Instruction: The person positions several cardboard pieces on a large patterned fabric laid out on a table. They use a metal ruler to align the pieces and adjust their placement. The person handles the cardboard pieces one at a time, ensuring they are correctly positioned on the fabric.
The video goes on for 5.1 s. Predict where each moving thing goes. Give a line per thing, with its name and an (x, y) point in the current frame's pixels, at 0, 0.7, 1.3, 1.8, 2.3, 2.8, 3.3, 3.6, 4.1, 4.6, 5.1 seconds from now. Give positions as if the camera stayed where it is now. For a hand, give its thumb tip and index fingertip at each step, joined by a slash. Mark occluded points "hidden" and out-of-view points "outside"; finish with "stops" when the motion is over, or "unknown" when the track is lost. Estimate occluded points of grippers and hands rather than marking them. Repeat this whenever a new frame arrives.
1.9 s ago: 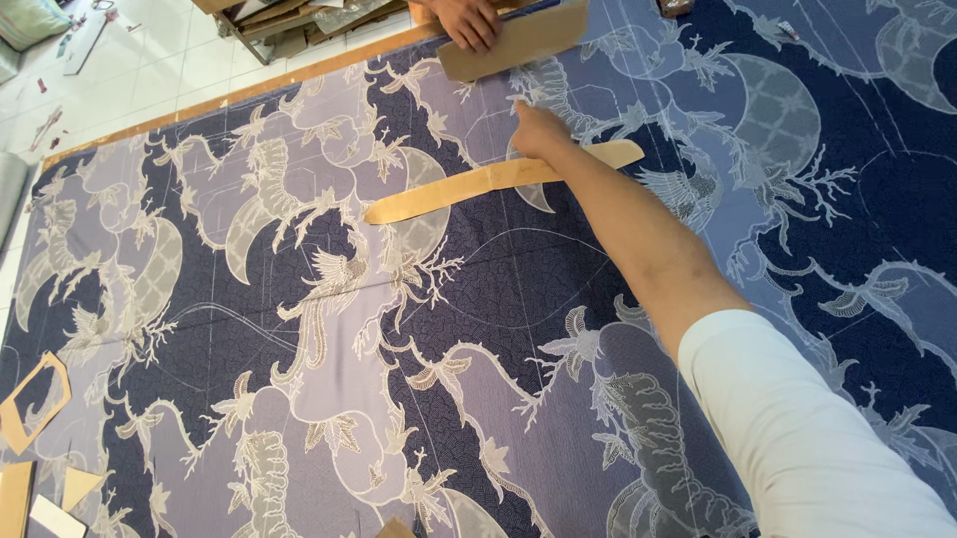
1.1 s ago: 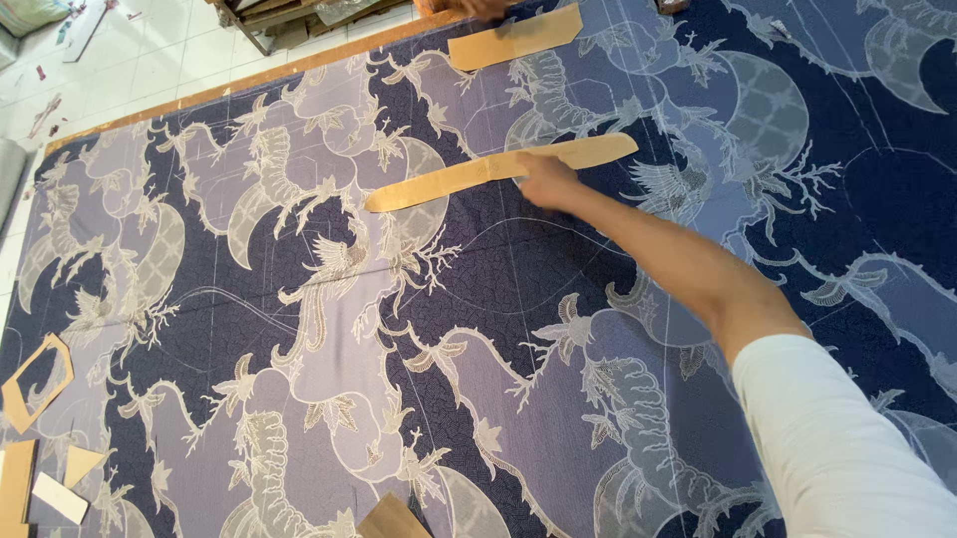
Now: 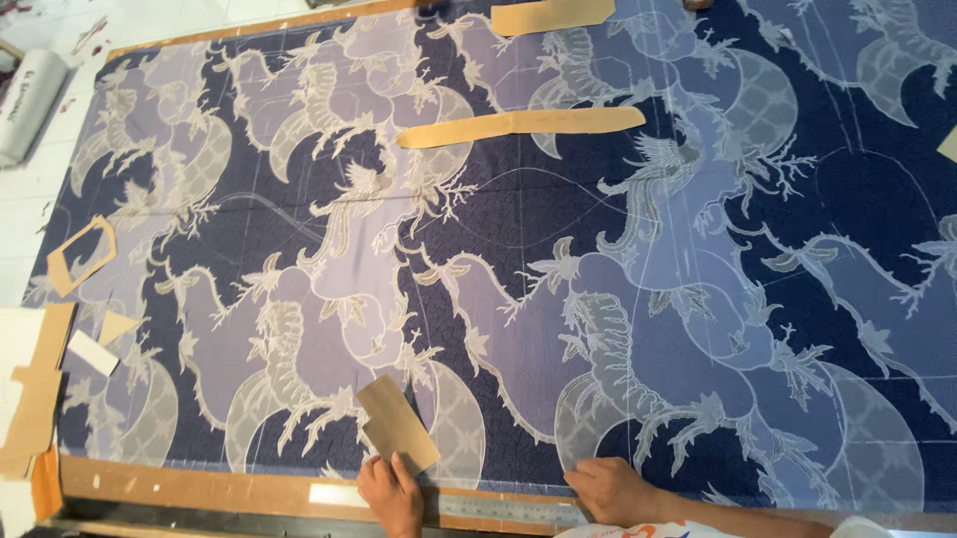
notched rectangular brown cardboard piece: (396, 426) (401, 428) (398, 411) (398, 411) (398, 410) (399, 410) (397, 411) (397, 410) (398, 407) (385, 393) (516, 406)
left hand: (397, 458)/(388, 461) (401, 458)/(395, 465) (401, 443)/(396, 449) (401, 442)/(395, 446) (401, 440)/(396, 446) (401, 440)/(396, 445) (400, 440)/(394, 446) (399, 440)/(395, 447) (401, 437)/(395, 442) (385, 421)/(385, 434) (504, 444)/(502, 456)
right hand: (580, 495)/(576, 487) (582, 505)/(574, 491) (580, 499)/(573, 487) (614, 500)/(608, 487) (645, 488)/(642, 475) (644, 484)/(644, 472) (640, 486)/(640, 477) (637, 486)/(638, 478) (639, 493)/(640, 487) outside outside

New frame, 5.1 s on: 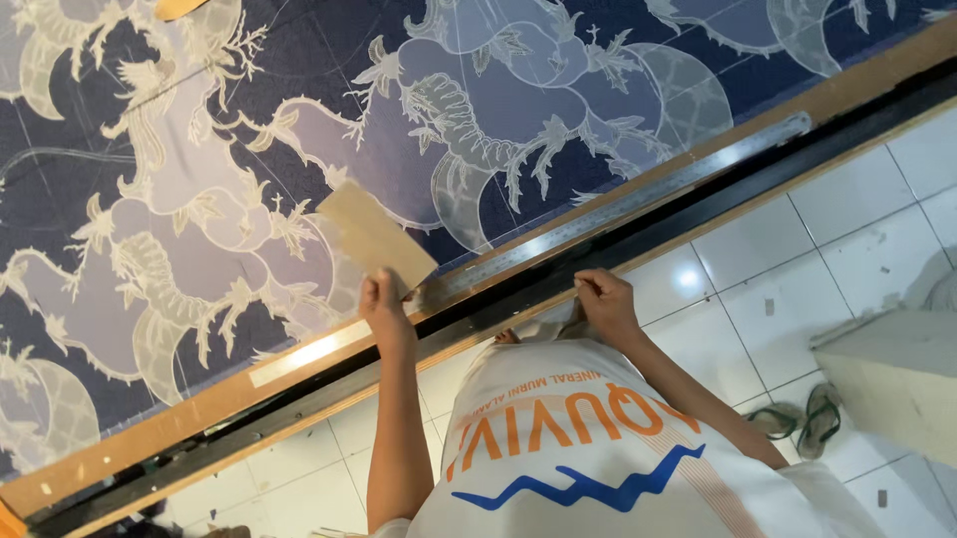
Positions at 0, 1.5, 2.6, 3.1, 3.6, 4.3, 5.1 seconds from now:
notched rectangular brown cardboard piece: (374, 239) (573, 150) (587, 97) (575, 98) (568, 85) (551, 88) (544, 108)
left hand: (381, 275)/(388, 288) (456, 271)/(453, 271) (425, 268)/(417, 270) (422, 268)/(413, 270) (427, 270)/(419, 271) (428, 281)/(421, 281) (459, 298)/(453, 293)
right hand: (576, 283)/(573, 278) (597, 185)/(595, 165) (613, 135)/(611, 121) (603, 132)/(602, 119) (601, 123)/(599, 110) (582, 123)/(581, 110) (575, 141)/(573, 129)

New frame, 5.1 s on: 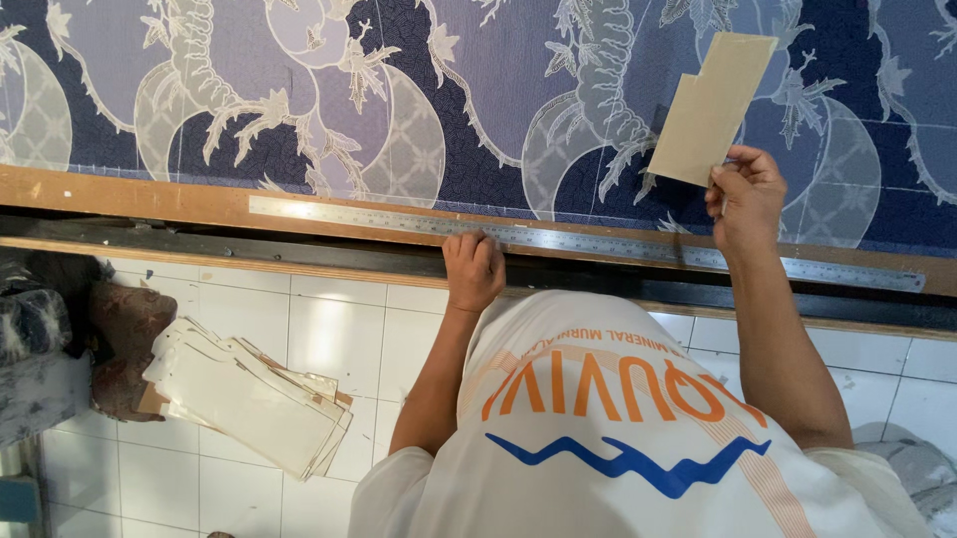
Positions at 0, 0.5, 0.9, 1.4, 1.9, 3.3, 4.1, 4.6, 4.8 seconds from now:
notched rectangular brown cardboard piece: (712, 109) (631, 123) (569, 157) (556, 162) (548, 169) (574, 221) (355, 176) (319, 146) (320, 140)
left hand: (496, 247)/(493, 242) (548, 236)/(541, 221) (569, 214)/(580, 196) (550, 207)/(557, 197) (540, 210)/(544, 209) (551, 248)/(553, 242) (359, 215)/(360, 209) (330, 191)/(333, 190) (331, 189)/(334, 189)
right hand: (714, 166)/(723, 152) (647, 180)/(650, 163) (573, 241)/(568, 218) (617, 213)/(615, 202) (673, 198)/(677, 190) (681, 197)/(682, 190) (692, 195)/(695, 193) stops

